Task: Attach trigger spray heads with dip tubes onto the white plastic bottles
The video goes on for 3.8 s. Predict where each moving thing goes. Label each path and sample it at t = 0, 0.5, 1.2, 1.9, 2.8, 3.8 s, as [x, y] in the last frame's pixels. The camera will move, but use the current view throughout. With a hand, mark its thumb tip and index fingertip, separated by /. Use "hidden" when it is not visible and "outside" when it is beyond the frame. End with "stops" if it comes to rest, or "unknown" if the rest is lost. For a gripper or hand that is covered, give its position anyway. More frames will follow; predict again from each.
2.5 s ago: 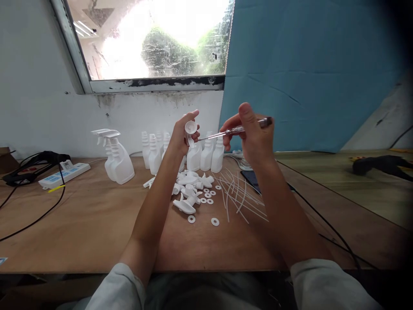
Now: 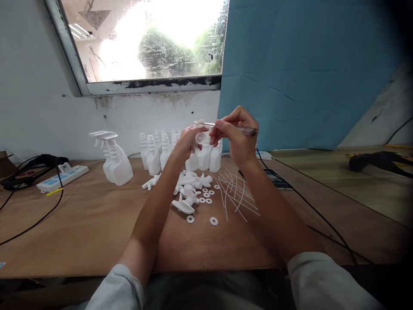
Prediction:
clear-handled screwdriver: [231, 129] [228, 148] [233, 142] [244, 136] [249, 124] [286, 99]
white trigger spray head: [201, 139] [178, 170] hidden hidden hidden hidden
white plastic bottle: [121, 170] [121, 170] [121, 170] [121, 170] [190, 156] [194, 148]
left hand: [207, 130]/[204, 134] [189, 173]/[182, 167] unknown
right hand: [217, 122]/[227, 128] [217, 154]/[227, 154] [217, 148]/[229, 149] [223, 139]/[233, 143] [212, 144]/[222, 130] [247, 126]/[269, 93]

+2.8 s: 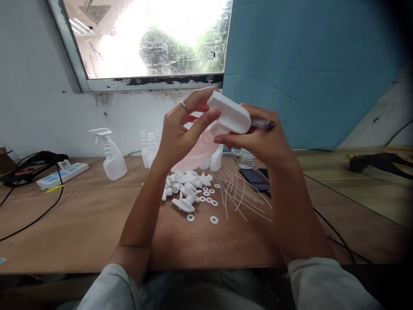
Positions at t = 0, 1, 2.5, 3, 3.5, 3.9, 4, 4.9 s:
clear-handled screwdriver: [253, 122] [292, 96] hidden [362, 84] [322, 95] [241, 122] [237, 124] [246, 135]
white trigger spray head: hidden hidden hidden [340, 47] [294, 66] [206, 118] [203, 119] [185, 123]
white plastic bottle: [194, 153] [197, 146] [138, 155] [140, 160] stops
thin white dip tube: hidden hidden hidden [284, 134] [275, 135] [256, 150] [253, 152] [234, 167]
left hand: [216, 112]/[221, 91] [200, 163]/[212, 135] [143, 150]/[134, 150] [148, 155]/[139, 153] [142, 138]/[128, 136] [213, 106]/[214, 126] [220, 109]/[218, 130] [187, 104]/[187, 119]
right hand: [214, 142]/[224, 128] [251, 125]/[274, 90] unknown

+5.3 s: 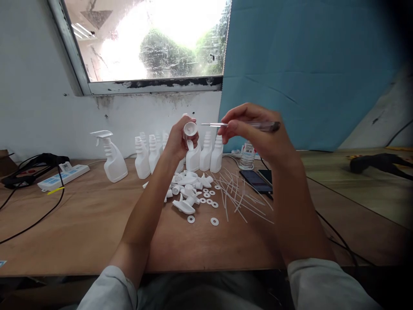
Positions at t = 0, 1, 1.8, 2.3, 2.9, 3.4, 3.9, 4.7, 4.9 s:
clear-handled screwdriver: [244, 126] [223, 136] [225, 133] [229, 129] [241, 138] [239, 140] [239, 139] [241, 136] [241, 135]
white trigger spray head: [190, 132] [193, 133] [193, 137] [195, 136] [175, 167] [171, 174] hidden hidden hidden
left hand: [196, 118]/[188, 128] [195, 120]/[191, 131] [199, 128]/[191, 136] [203, 126]/[198, 135] [192, 161]/[180, 161] [179, 175]/[171, 172] [171, 162]/[166, 162] [121, 156]/[114, 160] [120, 159]/[111, 161]
right hand: [229, 122]/[224, 123] [211, 135]/[221, 140] [213, 130]/[222, 136] [217, 124]/[226, 132] [228, 136]/[244, 142] [230, 138]/[248, 141] [231, 137]/[245, 142] [234, 135]/[243, 142] [233, 133]/[240, 141]

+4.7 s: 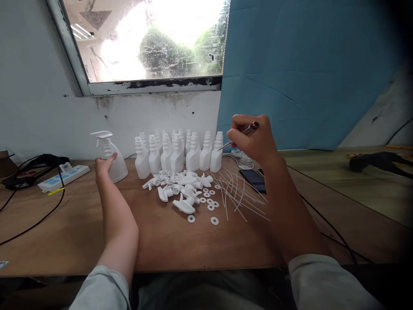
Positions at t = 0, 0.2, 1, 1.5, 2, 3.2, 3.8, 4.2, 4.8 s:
clear-handled screwdriver: [240, 136] [240, 135] [243, 133] [254, 117] [259, 122] [313, 106] [300, 108] [290, 111] [220, 137]
white trigger spray head: [103, 137] [104, 135] [227, 121] [238, 120] [243, 120] [297, 91] [284, 97] [275, 102] [215, 124]
white plastic bottle: [116, 165] [116, 164] [161, 97] [168, 98] [172, 106] [116, 135] [129, 162] stops
thin white dip tube: hidden hidden hidden hidden hidden [212, 76] [208, 87] [203, 91] [172, 97]
left hand: [121, 156]/[114, 161] [120, 159]/[111, 162] [171, 111]/[166, 95] [177, 114]/[174, 98] [177, 120]/[178, 100] [116, 135]/[106, 127] [134, 163]/[126, 159] [132, 157]/[121, 156] [202, 111]/[213, 121]
right hand: [233, 135]/[242, 141] [232, 132]/[239, 140] [240, 99]/[222, 134] [229, 111]/[223, 123] [228, 118]/[226, 128] [265, 107]/[285, 85] [262, 111]/[272, 92] [254, 116]/[265, 99] [210, 131]/[213, 118]

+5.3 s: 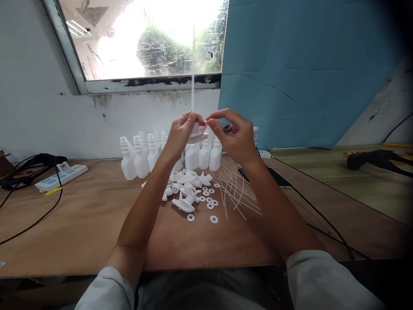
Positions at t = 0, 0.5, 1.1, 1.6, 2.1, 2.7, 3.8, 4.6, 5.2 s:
clear-handled screwdriver: [227, 128] [234, 125] [222, 139] [242, 142] [257, 123] [234, 131] [237, 124] [234, 124] [239, 136]
white trigger spray head: [196, 132] [203, 139] [211, 147] [204, 139] [198, 132] [201, 136] stops
thin white dip tube: [193, 77] [217, 96] [181, 126] [228, 155] hidden hidden hidden hidden hidden
left hand: [200, 108]/[205, 125] [217, 136]/[214, 151] [219, 149]/[210, 163] unknown
right hand: [211, 121]/[206, 121] [217, 117]/[218, 131] [211, 134]/[217, 141] [232, 147]/[243, 154] [259, 91]/[243, 129] [225, 125]/[221, 129] [234, 112]/[229, 124] [237, 106]/[234, 119] [235, 127]/[229, 136]

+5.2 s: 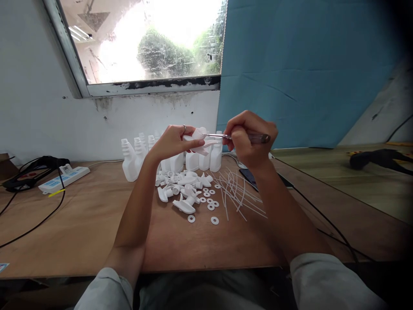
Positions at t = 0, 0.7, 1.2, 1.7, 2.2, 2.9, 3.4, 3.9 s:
clear-handled screwdriver: [237, 137] [235, 140] [233, 139] [233, 176] [222, 186] [225, 186] stops
white trigger spray head: [199, 138] [197, 146] [200, 152] [170, 184] [165, 188] [168, 191] [164, 191] [164, 191]
left hand: [205, 142]/[197, 146] [197, 151]/[201, 145] [197, 155]/[205, 152] [173, 183]/[176, 177] [165, 190]/[170, 184] [174, 197]/[173, 183] [204, 241]/[193, 244] [221, 269]/[237, 264]
right hand: [233, 129]/[228, 137] [233, 132]/[227, 140] [229, 135]/[224, 142] [221, 177]/[229, 186] [217, 188]/[214, 181] [219, 185]/[216, 184] [233, 167]/[238, 179] [237, 170]/[238, 178]

